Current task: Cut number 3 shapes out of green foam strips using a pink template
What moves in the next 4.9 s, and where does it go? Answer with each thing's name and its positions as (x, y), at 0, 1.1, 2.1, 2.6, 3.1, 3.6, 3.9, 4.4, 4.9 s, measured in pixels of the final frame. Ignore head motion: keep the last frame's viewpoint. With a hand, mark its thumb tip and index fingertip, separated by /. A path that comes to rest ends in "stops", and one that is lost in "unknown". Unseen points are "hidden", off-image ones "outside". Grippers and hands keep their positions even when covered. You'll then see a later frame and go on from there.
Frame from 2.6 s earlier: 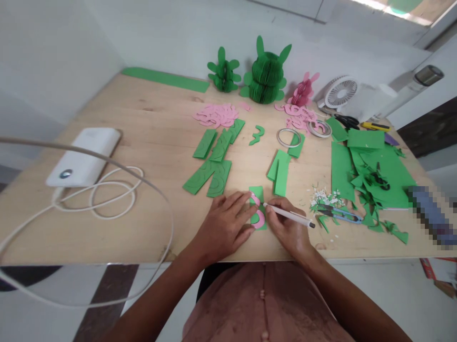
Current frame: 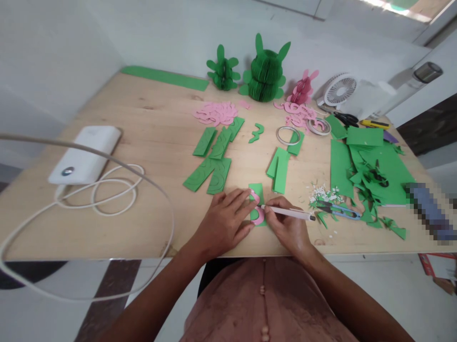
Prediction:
white pen: (288, 212) (292, 217) (295, 222) (299, 228) (278, 256) (278, 258) (277, 258) (296, 218) (290, 208)
right hand: (266, 207)/(265, 212) (270, 211)/(268, 215) (272, 215)/(270, 219) (275, 217)/(271, 213) (263, 231)/(254, 220) (262, 234)/(254, 221) (262, 233)/(254, 221) (274, 212)/(271, 210) (269, 205)/(268, 209)

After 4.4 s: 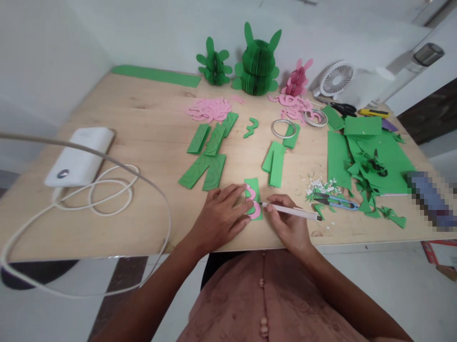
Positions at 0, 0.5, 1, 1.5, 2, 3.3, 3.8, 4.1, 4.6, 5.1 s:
white pen: (291, 211) (286, 201) (284, 201) (284, 201) (286, 204) (292, 213) (288, 207) (287, 207) (288, 210) (291, 216)
right hand: (269, 206)/(266, 203) (264, 199)/(263, 203) (263, 199)/(261, 203) (263, 200)/(262, 204) (265, 201)/(264, 206) (270, 209)/(268, 212) (266, 204)/(265, 206) (265, 204)/(264, 206) (267, 205)/(266, 209) (269, 211)/(268, 214)

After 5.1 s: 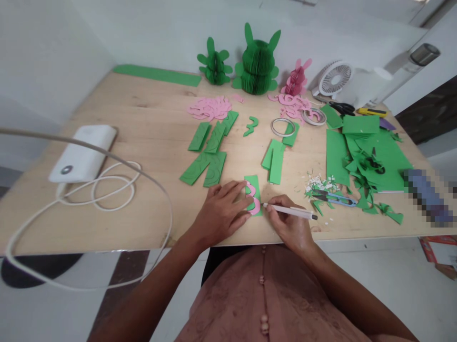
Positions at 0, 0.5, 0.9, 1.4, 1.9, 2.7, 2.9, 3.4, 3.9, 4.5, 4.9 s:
white pen: (290, 211) (291, 217) (291, 220) (279, 232) (279, 233) (280, 232) (288, 228) (284, 225) stops
right hand: (268, 206)/(267, 209) (269, 211)/(268, 214) (268, 213)/(263, 209) (262, 221)/(251, 210) (262, 220)/(252, 211) (263, 220)/(252, 211) (265, 219)/(257, 214) (260, 219)/(258, 219) stops

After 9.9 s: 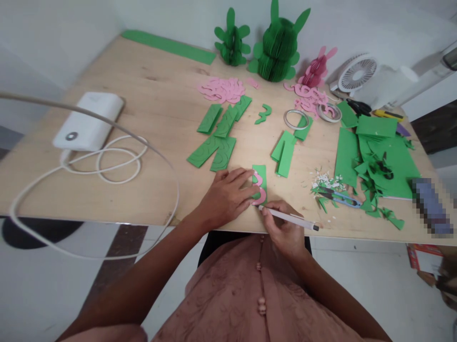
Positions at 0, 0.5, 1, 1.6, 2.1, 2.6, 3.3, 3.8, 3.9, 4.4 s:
white pen: (288, 218) (289, 218) (291, 218) (293, 217) (296, 216) (297, 214) (298, 211) (298, 208) (298, 208) (304, 205)
right hand: (265, 209)/(263, 211) (267, 209)/(264, 211) (268, 209)/(266, 211) (270, 207)/(268, 210) (273, 207)/(271, 210) (275, 206)/(273, 209) (276, 203)/(274, 206) (276, 200)/(274, 204) (276, 200)/(274, 203) (279, 196)/(276, 195)

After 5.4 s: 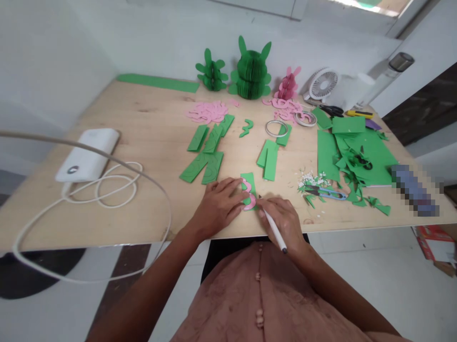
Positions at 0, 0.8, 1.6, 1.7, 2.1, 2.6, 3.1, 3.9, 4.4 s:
white pen: (273, 227) (268, 230) (275, 179) (271, 176) (268, 175) stops
right hand: (262, 212)/(254, 203) (260, 216)/(251, 201) (255, 177)/(254, 174) (251, 175)/(252, 175) (250, 174)/(251, 177) stops

